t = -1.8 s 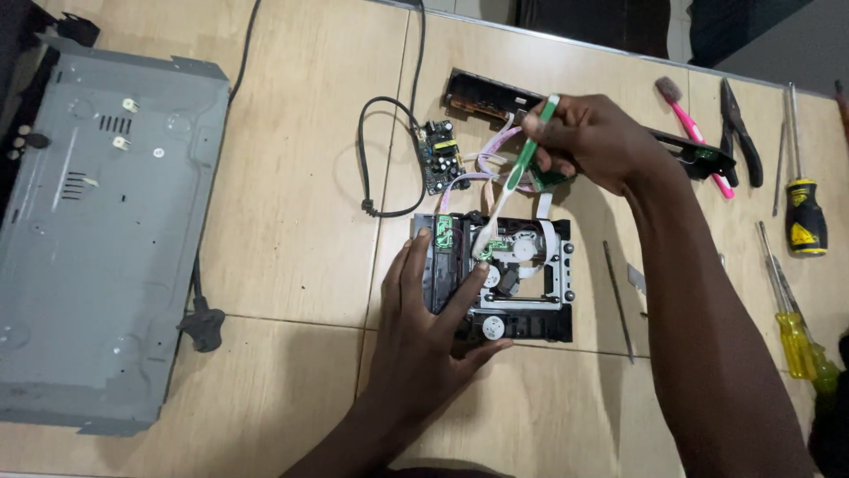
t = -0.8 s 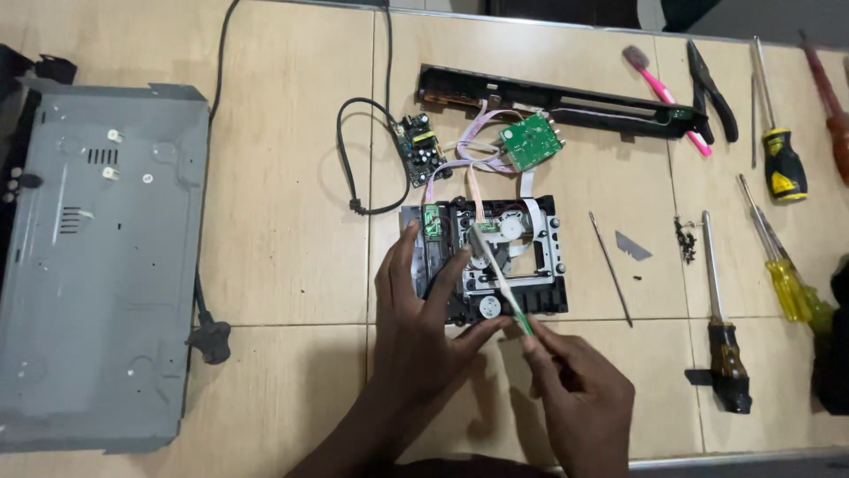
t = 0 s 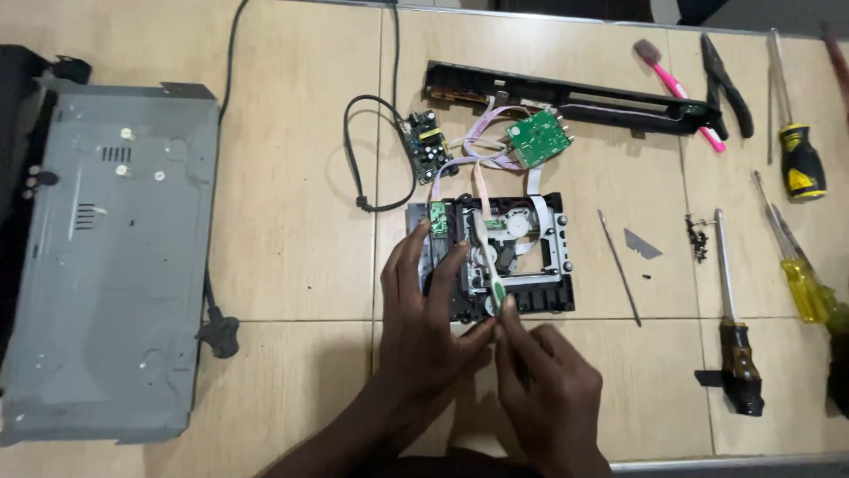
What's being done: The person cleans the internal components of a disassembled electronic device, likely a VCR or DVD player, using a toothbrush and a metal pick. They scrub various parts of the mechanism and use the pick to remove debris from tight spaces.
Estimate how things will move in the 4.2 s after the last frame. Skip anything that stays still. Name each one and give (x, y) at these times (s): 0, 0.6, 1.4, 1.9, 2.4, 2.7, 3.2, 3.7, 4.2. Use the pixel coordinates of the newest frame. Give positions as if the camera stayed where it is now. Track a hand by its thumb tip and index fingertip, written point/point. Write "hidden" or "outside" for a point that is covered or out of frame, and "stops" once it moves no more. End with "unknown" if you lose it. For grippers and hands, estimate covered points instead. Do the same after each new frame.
green and white toothbrush: (501, 300) (498, 292) (497, 306) (496, 291) (496, 303) (527, 330) (509, 286) (515, 293) (512, 283)
left hand: (498, 304)/(464, 248) (491, 313)/(464, 247) (503, 311)/(463, 246) (493, 309)/(469, 248) (496, 302)/(466, 247) (512, 315)/(466, 244) (474, 277)/(484, 236) (478, 271)/(491, 246) (486, 280)/(489, 244)
right hand: (503, 333)/(503, 302) (494, 327)/(496, 294) (497, 345)/(499, 312) (490, 328)/(490, 297) (494, 336)/(493, 305) (529, 370)/(532, 345) (510, 321)/(510, 294) (513, 334)/(517, 304) (509, 319)/(512, 293)

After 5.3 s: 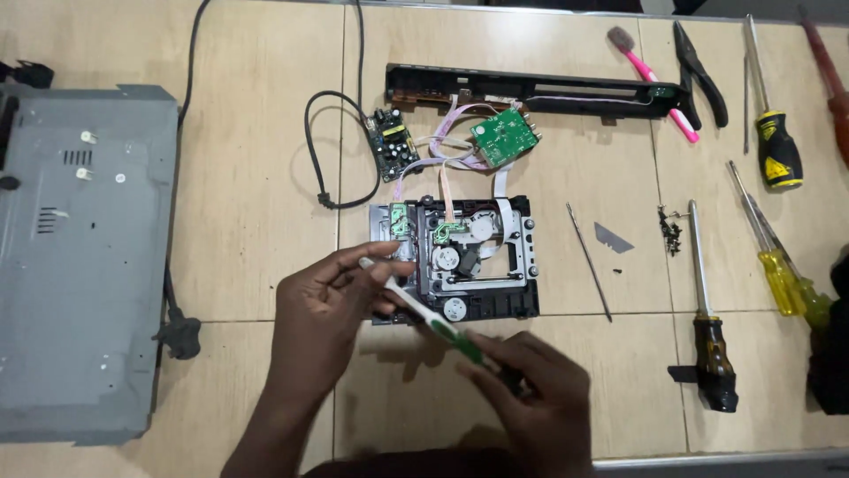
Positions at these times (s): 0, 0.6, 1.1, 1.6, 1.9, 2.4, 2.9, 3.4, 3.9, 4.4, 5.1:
green and white toothbrush: (444, 329) (602, 317) (630, 296) (621, 280) stops
thin metal pick: (589, 262) (589, 262) (589, 262) (589, 262) (588, 260) (590, 263) (604, 267) (622, 271) (584, 249) (557, 267) (536, 262)
left hand: (387, 264)/(398, 247) (420, 285)/(416, 278) (425, 278)/(426, 279) (390, 280)/(390, 279) (373, 291)/(372, 290) (363, 290)/(364, 284) (360, 289)/(359, 285) (403, 287)/(396, 283) (432, 259)/(439, 250) (443, 257)/(437, 264) (454, 253)/(454, 238)
right hand: (459, 367)/(467, 330) (599, 324)/(605, 303) (629, 322)/(640, 315) (597, 291)/(606, 276) (587, 291)/(591, 292) (592, 297)/(609, 291) (605, 300)/(606, 306) (574, 292)/(569, 291) (531, 257)/(525, 254) (515, 257)/(519, 250) (482, 236)/(475, 239)

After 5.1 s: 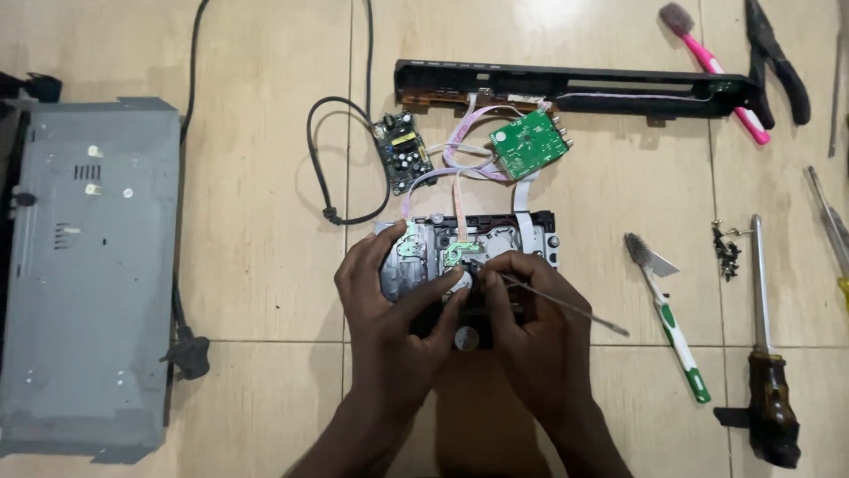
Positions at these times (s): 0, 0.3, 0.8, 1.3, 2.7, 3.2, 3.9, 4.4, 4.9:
thin metal pick: (554, 300) (552, 294) (546, 273) (551, 239) (568, 252) (558, 259) (530, 272) (587, 273) (549, 268)
right hand: (492, 271)/(485, 271) (490, 271)/(485, 267) (488, 267)/(478, 267) (500, 257)/(488, 260) (514, 263)/(503, 256) (512, 264)/(501, 260) (487, 265)/(478, 260) (518, 266)/(511, 261) (502, 269)/(491, 271)

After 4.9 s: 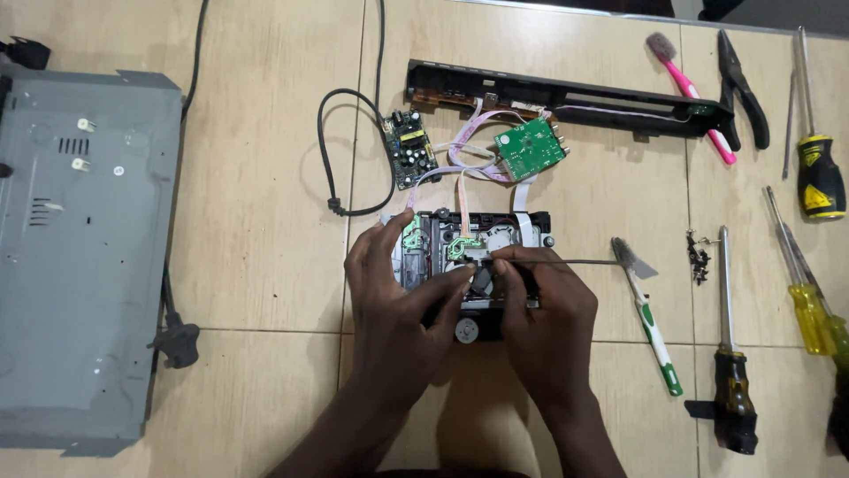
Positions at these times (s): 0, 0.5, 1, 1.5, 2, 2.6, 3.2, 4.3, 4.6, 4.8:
thin metal pick: (552, 260) (559, 255) (569, 288) (570, 287) (557, 288) (555, 288) (545, 291) (535, 294) stops
left hand: (462, 277)/(469, 273) (461, 277)/(467, 273) (461, 278)/(468, 267) (462, 279)/(465, 261) (464, 280)/(468, 264) (460, 286)/(451, 272) (454, 286)/(449, 267) (447, 284)/(442, 266) stops
right hand: (508, 260)/(496, 262) (511, 258)/(502, 258) (521, 269)/(514, 260) (514, 272)/(502, 269) (507, 270)/(497, 268) (494, 275)/(486, 272) (488, 275)/(479, 272) (481, 279)/(472, 274) (478, 278)/(472, 273) (474, 285)/(464, 283)

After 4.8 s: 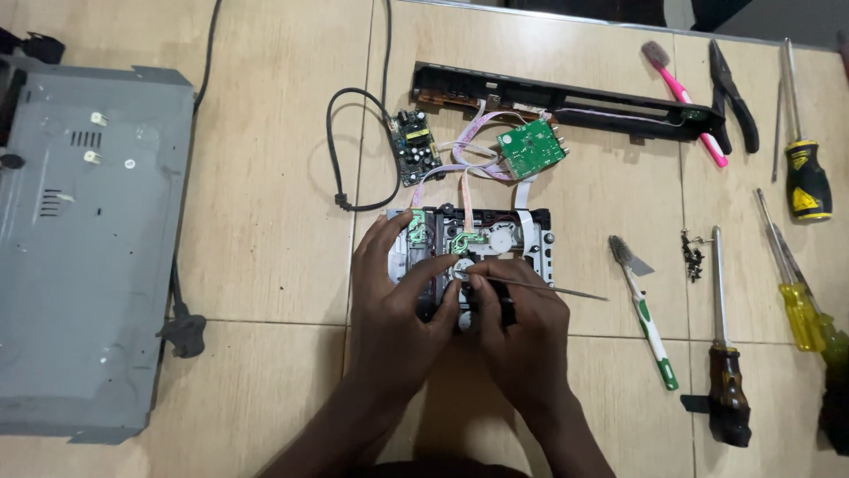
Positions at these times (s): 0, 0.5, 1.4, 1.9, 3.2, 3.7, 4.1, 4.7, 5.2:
thin metal pick: (536, 287) (542, 292) (549, 282) (559, 276) (559, 276) (555, 279) (551, 279) (544, 280) (527, 276)
right hand: (478, 275)/(469, 275) (483, 280)/(472, 285) (493, 281)/(482, 283) (503, 275)/(491, 277) (501, 274)/(492, 272) (495, 272)/(486, 275) (493, 271)/(485, 272) (491, 272)/(477, 269) (482, 273)/(471, 271)

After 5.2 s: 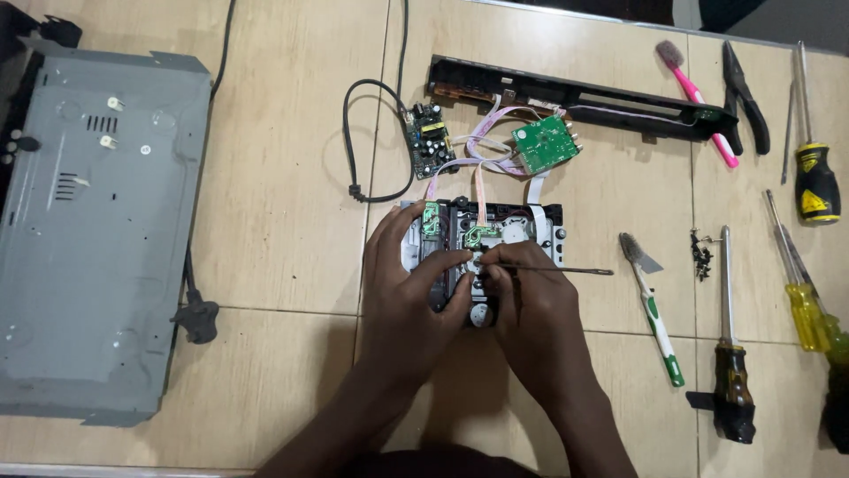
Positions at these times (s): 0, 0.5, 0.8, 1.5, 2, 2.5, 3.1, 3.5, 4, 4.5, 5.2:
thin metal pick: (544, 268) (555, 268) (560, 265) (562, 260) (559, 270) (561, 270) (562, 269) (563, 269) (561, 269) (554, 250) (562, 244)

